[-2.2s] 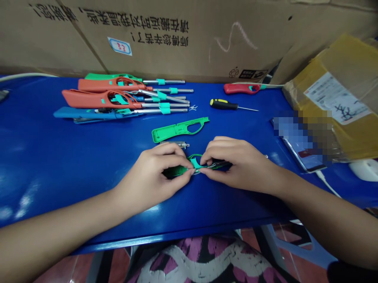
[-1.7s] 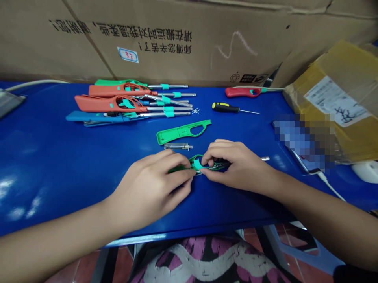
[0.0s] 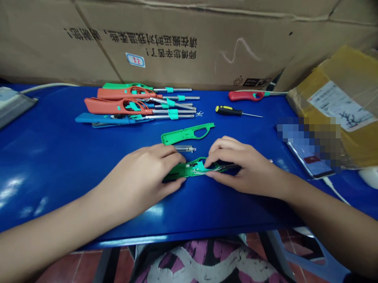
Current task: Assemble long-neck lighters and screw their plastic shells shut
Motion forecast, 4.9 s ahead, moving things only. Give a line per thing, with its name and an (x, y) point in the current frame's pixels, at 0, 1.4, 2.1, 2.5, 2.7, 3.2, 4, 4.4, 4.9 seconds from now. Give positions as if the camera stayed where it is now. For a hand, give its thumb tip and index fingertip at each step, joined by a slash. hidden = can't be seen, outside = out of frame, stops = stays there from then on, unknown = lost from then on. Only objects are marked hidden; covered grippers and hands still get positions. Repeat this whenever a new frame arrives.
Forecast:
green long-neck lighter body: (204, 167) (209, 168) (209, 171) stops
clear gas tank with valve: (182, 149) (184, 167) (187, 169) (187, 171) (188, 170) (188, 170) (187, 173) (188, 172) (188, 170)
left hand: (182, 178)/(183, 166) (188, 171)/(197, 168) (188, 173)/(197, 167) stops

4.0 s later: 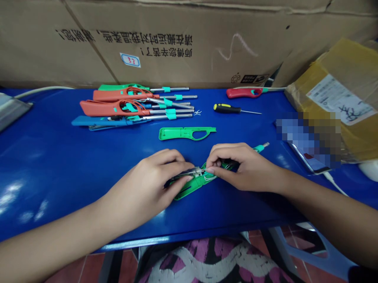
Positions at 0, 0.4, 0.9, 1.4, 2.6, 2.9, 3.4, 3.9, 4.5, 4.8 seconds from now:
left hand: (190, 176)/(198, 172) (191, 176)/(198, 170) (190, 174)/(197, 169) (190, 173)/(197, 168) (191, 173)/(197, 168) (191, 174)/(198, 168) (190, 172)/(198, 168) (191, 171)/(198, 164) stops
right hand: (210, 169)/(211, 174) (209, 169)/(210, 173) (209, 168)/(209, 172) (208, 166)/(210, 171) (207, 167)/(209, 172) (208, 167)/(209, 172) (207, 167)/(208, 172) (208, 158)/(210, 172) (209, 163)/(210, 169) (207, 164)/(209, 170)

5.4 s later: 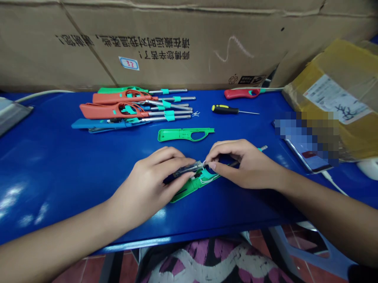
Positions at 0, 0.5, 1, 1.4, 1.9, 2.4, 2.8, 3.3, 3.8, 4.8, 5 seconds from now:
green long-neck lighter body: (206, 175) (209, 165) (207, 164) (207, 167) (208, 168) (207, 171) (209, 166) (209, 163) stops
clear gas tank with valve: (187, 169) (186, 167) (188, 169) (188, 169) (189, 171) (189, 180) (190, 173) (188, 169) (186, 168) hidden hidden
left hand: (191, 174)/(197, 165) (189, 172)/(196, 165) (190, 173)/(197, 166) (190, 173)/(197, 166) (194, 177)/(195, 163) (191, 185)/(198, 170) (193, 172)/(198, 162) (189, 165)/(195, 160) (186, 165)/(198, 162) (188, 172)/(205, 168) (188, 172)/(205, 168)
right hand: (210, 165)/(208, 169) (209, 173)/(205, 164) (209, 164)/(210, 169) (206, 166)/(207, 171) (202, 173)/(198, 170) (201, 179)/(197, 177) (208, 162)/(201, 160) (219, 156)/(213, 150) (219, 164)/(213, 155) (210, 165)/(204, 159) (209, 166)/(204, 160)

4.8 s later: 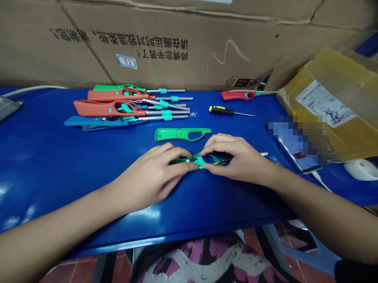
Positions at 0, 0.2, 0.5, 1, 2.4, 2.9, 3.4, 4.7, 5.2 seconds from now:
green plastic shell cover: (182, 134) (182, 134) (182, 134) (182, 134) (182, 134) (182, 134) (182, 134) (182, 134) (194, 139)
right hand: (206, 164)/(201, 159) (205, 166)/(201, 159) (205, 165)/(200, 159) (207, 163)/(200, 160) (209, 170)/(208, 174) (207, 169)/(205, 173) (209, 168)/(208, 173) (215, 143)/(209, 128) (212, 141)/(209, 133)

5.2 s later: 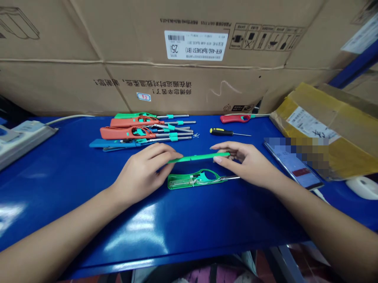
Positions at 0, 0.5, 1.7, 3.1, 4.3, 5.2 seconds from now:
green long-neck lighter body: (205, 178) (206, 179) (207, 181) (208, 170) (208, 179) (206, 170)
green plastic shell cover: (198, 158) (197, 173) (197, 180) (197, 169) (197, 176) (195, 168)
left hand: (173, 161)/(182, 158) (184, 184)/(191, 170) (184, 193)/(186, 180) (183, 178)/(187, 172) (191, 187)/(197, 178) (182, 177)/(189, 170)
right hand: (213, 160)/(210, 153) (212, 179)/(207, 168) (211, 185)/(209, 176) (219, 170)/(217, 166) (207, 182)/(200, 174) (216, 173)/(211, 167)

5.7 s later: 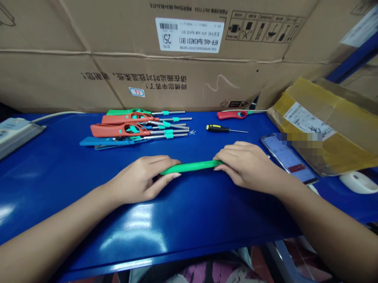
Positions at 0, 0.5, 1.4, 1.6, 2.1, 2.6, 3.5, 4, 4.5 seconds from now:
green long-neck lighter body: (202, 166) (200, 163) (198, 172) (200, 172) (206, 176) stops
green plastic shell cover: (191, 166) (189, 165) (188, 171) (189, 171) (195, 175) stops
small silver screw: hidden hidden hidden hidden hidden (190, 133) (175, 161) (176, 164) (184, 177)
black and yellow screwdriver: (225, 129) (225, 129) (225, 129) (225, 129) (225, 129) (225, 129) (225, 129) (212, 124) (210, 144)
left hand: (176, 174)/(184, 168) (183, 162)/(184, 173) (179, 177)/(185, 167) (181, 179)/(184, 169) (189, 189)/(191, 172) (187, 185)/(190, 171) (174, 165)/(178, 165) (176, 164)/(176, 167) (184, 180)/(185, 182)
right hand: (216, 165)/(216, 165) (205, 169)/(201, 157) (206, 152)/(203, 150) (198, 137)/(196, 134) unknown

